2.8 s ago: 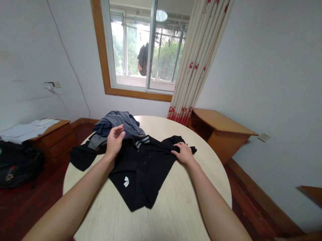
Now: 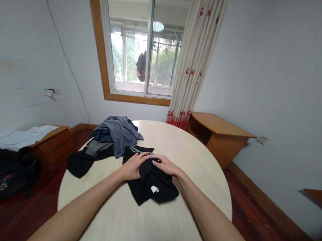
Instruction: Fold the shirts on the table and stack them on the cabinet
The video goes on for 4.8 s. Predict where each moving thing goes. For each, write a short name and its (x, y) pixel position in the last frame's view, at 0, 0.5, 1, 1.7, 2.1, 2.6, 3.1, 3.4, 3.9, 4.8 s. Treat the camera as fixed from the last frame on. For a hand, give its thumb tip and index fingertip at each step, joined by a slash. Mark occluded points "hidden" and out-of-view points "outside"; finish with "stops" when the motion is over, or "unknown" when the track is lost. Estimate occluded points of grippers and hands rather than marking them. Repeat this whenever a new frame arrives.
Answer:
black polo shirt with striped sleeves: (151, 178) (131, 160) (112, 145) (105, 146) (105, 146) (105, 146) (105, 146) (105, 146) (105, 146) (108, 141)
right hand: (151, 160)/(148, 160) (168, 146)/(164, 148) (159, 157)/(160, 159) (159, 159)/(158, 160) (158, 159)/(158, 161) stops

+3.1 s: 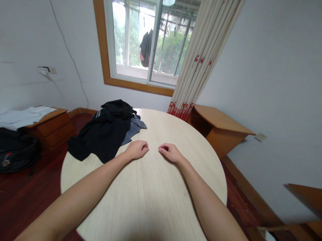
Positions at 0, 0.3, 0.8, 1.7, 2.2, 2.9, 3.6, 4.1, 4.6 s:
black polo shirt with striped sleeves: (107, 131) (107, 131) (107, 131) (109, 125) (109, 126) (124, 142) (135, 141) (137, 142) (139, 143)
left hand: (148, 149)/(147, 149) (147, 149)/(147, 149) (136, 133)/(136, 134) (119, 123)/(114, 114) (137, 132)/(140, 120) (154, 150)/(163, 145) (147, 149)/(152, 138) (148, 152)/(151, 141) (148, 152)/(151, 143)
right hand: (160, 149)/(158, 150) (159, 149)/(158, 150) (160, 150)/(159, 150) (160, 150)/(159, 151) (160, 149)/(158, 150) (157, 149)/(157, 150) (174, 134)/(175, 140) (170, 139)/(169, 138) (166, 146)/(162, 143)

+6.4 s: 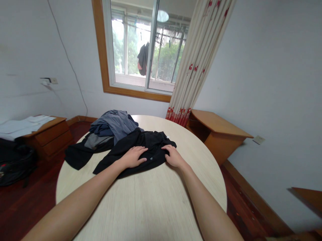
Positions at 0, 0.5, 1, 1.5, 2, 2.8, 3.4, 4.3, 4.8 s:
left hand: (146, 159)/(148, 149) (146, 159)/(148, 149) (146, 159)/(148, 149) (146, 159)/(148, 149) (146, 160)/(148, 149) (146, 159)/(148, 149) (146, 159)/(148, 149) (146, 161)/(150, 153) (152, 189)/(159, 169)
right hand: (167, 155)/(161, 149) (167, 155)/(161, 149) (166, 155)/(161, 149) (167, 155)/(161, 149) (166, 155)/(161, 149) (166, 155)/(161, 149) (166, 155)/(161, 149) (166, 153)/(165, 148) (171, 150)/(171, 139)

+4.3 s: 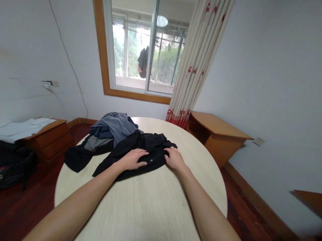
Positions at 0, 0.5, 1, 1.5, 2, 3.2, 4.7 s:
black polo shirt with striped sleeves: (137, 152) (142, 153) (143, 150) (142, 149) (142, 151) (144, 184) (147, 165)
left hand: (146, 163)/(149, 155) (151, 192)/(158, 172) (148, 151)/(150, 153) (152, 159)/(154, 157) (137, 142)/(139, 143) (150, 155)/(148, 159) (132, 133)/(131, 136)
right hand: (166, 155)/(164, 150) (170, 152)/(171, 141) (164, 153)/(159, 147) (154, 158)/(151, 157) (162, 151)/(162, 149) (152, 165)/(150, 145) (161, 165)/(156, 158)

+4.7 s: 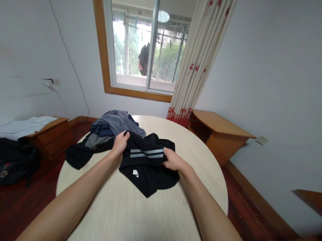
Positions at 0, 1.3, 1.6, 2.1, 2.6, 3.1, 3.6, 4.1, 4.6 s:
black polo shirt with striped sleeves: (148, 163) (159, 170) (125, 183) (129, 186) (142, 179) (141, 178) (142, 178) (141, 181) (143, 175)
left hand: (132, 131)/(131, 134) (135, 153)/(143, 148) (134, 139)/(129, 130) (143, 145)/(142, 147) (138, 152)/(137, 145) (136, 156)/(135, 145) (136, 151)/(137, 148) (136, 148)/(143, 142) (140, 145)/(138, 145)
right hand: (162, 163)/(156, 156) (169, 156)/(169, 156) (155, 161)/(156, 162) (138, 170)/(140, 164) unknown

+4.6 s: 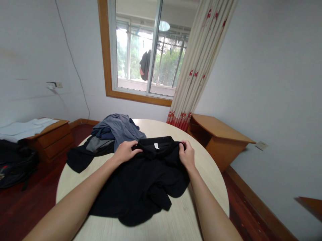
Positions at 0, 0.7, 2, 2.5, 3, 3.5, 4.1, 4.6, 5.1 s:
black polo shirt with striped sleeves: (143, 179) (143, 180) (155, 165) (155, 145) (157, 150) (154, 147) (157, 153) stops
left hand: (141, 149)/(139, 149) (135, 151)/(138, 151) (135, 132)/(131, 132) (153, 127)/(153, 122) (144, 178)/(148, 168) (145, 164)/(144, 165) (137, 151)/(136, 150) (138, 165)/(151, 160) (146, 165)/(147, 164)
right hand: (181, 143)/(179, 143) (178, 144)/(177, 144) (202, 133)/(200, 136) (171, 126)/(170, 123) (175, 161)/(178, 163) (165, 159)/(165, 157) (182, 151)/(185, 145) (176, 165)/(169, 148) (170, 162)/(166, 151)

